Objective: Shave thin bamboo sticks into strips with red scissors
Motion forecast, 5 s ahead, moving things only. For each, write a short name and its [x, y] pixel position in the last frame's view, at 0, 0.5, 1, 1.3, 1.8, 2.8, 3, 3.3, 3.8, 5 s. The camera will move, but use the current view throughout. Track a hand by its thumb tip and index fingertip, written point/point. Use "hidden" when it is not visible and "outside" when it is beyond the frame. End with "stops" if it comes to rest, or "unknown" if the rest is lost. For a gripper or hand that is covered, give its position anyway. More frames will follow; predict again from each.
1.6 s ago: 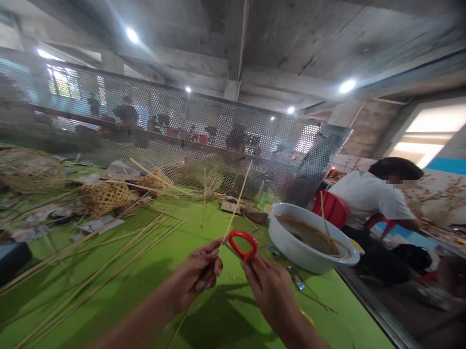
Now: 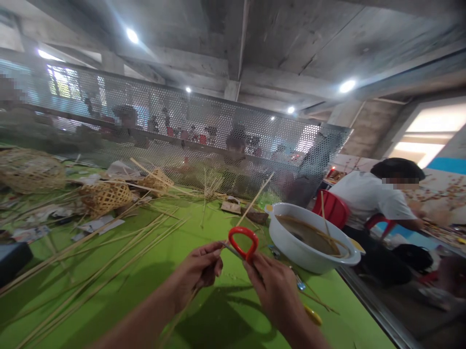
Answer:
red and yellow handled scissors: [248, 257] [256, 249] [255, 250] [260, 246] [255, 250] [245, 262] [258, 250] [253, 251] [261, 256] [240, 261]
thin bamboo stick: [221, 248] [221, 250] [222, 247] [224, 248] [222, 247] [223, 247] [226, 247] [224, 247] [224, 262] [235, 237]
left hand: [222, 253]/[228, 246] [222, 253]/[229, 245] [222, 253]/[229, 242] [222, 253]/[231, 243] [220, 255]/[228, 241] [222, 254]/[229, 243] [222, 256]/[231, 244] [222, 254]/[230, 243] [230, 261]/[234, 250] [226, 253]/[229, 256]
right hand: [248, 261]/[247, 265] [252, 258]/[249, 259] [253, 256]/[251, 257] [258, 252]/[255, 252] [251, 259]/[248, 260] [244, 265]/[242, 270] [253, 258]/[251, 261] [250, 259]/[248, 262] [251, 252]/[246, 250] [243, 264]/[239, 264]

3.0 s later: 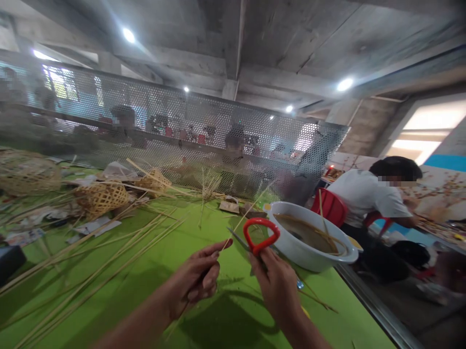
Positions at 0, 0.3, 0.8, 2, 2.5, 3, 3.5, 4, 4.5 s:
red and yellow handled scissors: [256, 250] [251, 251] [260, 257] [238, 262] [249, 253] [257, 248] [241, 262] [249, 258] [250, 251]
thin bamboo stick: [224, 248] [221, 248] [222, 264] [233, 238] [238, 225] [234, 231] [229, 230] [234, 230] [235, 231]
left hand: [220, 257]/[229, 245] [219, 256]/[228, 244] [228, 262]/[233, 251] [223, 254]/[227, 257] [221, 252]/[226, 250] [223, 259]/[229, 247] stops
right hand: [251, 258]/[249, 262] [248, 259]/[247, 263] [249, 253]/[244, 250] [241, 265]/[237, 265] [246, 260]/[243, 262] [254, 255]/[251, 257] [243, 265]/[239, 267] [247, 260]/[245, 263] [247, 260]/[244, 262]

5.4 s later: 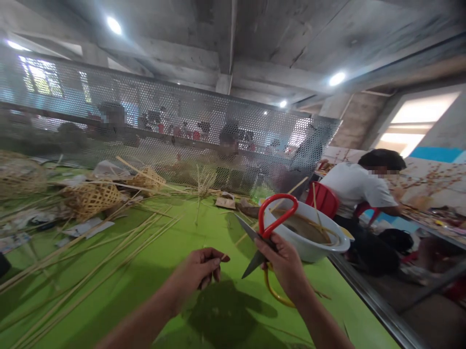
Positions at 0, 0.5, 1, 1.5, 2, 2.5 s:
red and yellow handled scissors: [264, 242] [248, 247] [241, 254] [245, 252] [241, 253] [242, 254]
thin bamboo stick: [245, 236] [239, 214] [237, 212] [237, 211] [235, 213] [235, 219]
left hand: [223, 260]/[228, 261] [219, 249]/[223, 250] [217, 248]/[221, 249] [216, 248]/[222, 244] [216, 251]/[220, 246] [216, 252]/[220, 246]
right hand: [257, 240]/[254, 238] [243, 255]/[242, 259] [241, 259]/[238, 261] [243, 258]/[241, 260] [242, 260]/[237, 253] [241, 257]/[239, 259]

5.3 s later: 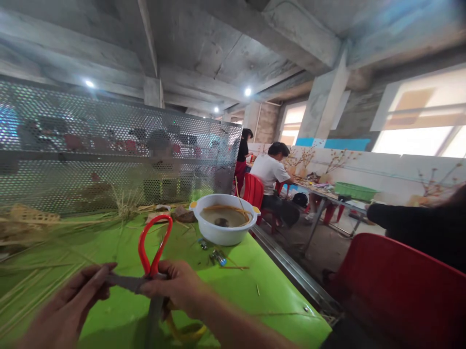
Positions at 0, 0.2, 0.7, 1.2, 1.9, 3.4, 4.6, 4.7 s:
red and yellow handled scissors: [153, 283] [158, 279] [172, 268] [181, 265] [176, 287] [171, 256] [172, 264] [154, 285]
thin bamboo stick: [109, 274] [119, 270] [46, 252] hidden [110, 329] [137, 278] [131, 293] [130, 293]
left hand: [108, 269]/[110, 269] [125, 262]/[128, 262] [19, 247]/[23, 246] outside [111, 333]/[130, 317] [133, 286]/[145, 275] [129, 298]/[143, 289] unknown
right hand: [138, 292]/[139, 285] [143, 285]/[143, 288] [159, 274]/[162, 277] [173, 280]/[178, 272] [176, 293]/[179, 300] [172, 264]/[172, 266] [169, 277]/[169, 280] [164, 283]/[165, 288]

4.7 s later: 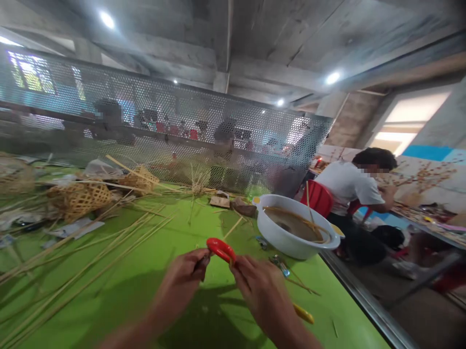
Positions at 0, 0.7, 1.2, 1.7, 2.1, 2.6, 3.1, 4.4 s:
red and yellow handled scissors: [229, 258] [250, 247] [236, 260] [246, 250] [250, 246] [245, 251] [237, 254] [231, 272]
right hand: [239, 260]/[237, 264] [246, 254]/[243, 255] [237, 263]/[235, 266] [241, 258]/[239, 262] [245, 254]/[243, 257] [241, 257]/[241, 261] [238, 260]/[237, 264] [237, 267]/[229, 258]

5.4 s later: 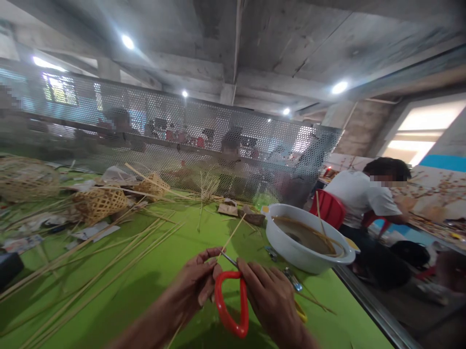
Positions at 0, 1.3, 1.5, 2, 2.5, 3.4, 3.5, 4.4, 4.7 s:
red and yellow handled scissors: [237, 281] [253, 267] [256, 265] [252, 276] [243, 281] [267, 256] [270, 255] [265, 259] [261, 253]
thin bamboo stick: [218, 258] [217, 263] [217, 264] [216, 261] [215, 262] [221, 258] [221, 257] [230, 268] [223, 267]
left hand: [219, 260]/[221, 254] [219, 262]/[225, 256] [220, 262]/[226, 256] [218, 261]/[224, 255] [217, 259]/[224, 254] [220, 262]/[226, 252] [218, 261]/[224, 252] [243, 289]/[241, 291] [240, 284]/[236, 289]
right hand: [246, 279]/[238, 262] [249, 272]/[246, 276] [248, 273]/[249, 281] [247, 279]/[241, 270] [247, 279]/[240, 271] [259, 262]/[259, 268] [260, 257]/[262, 266] [273, 247]/[263, 243] [264, 250]/[249, 253]

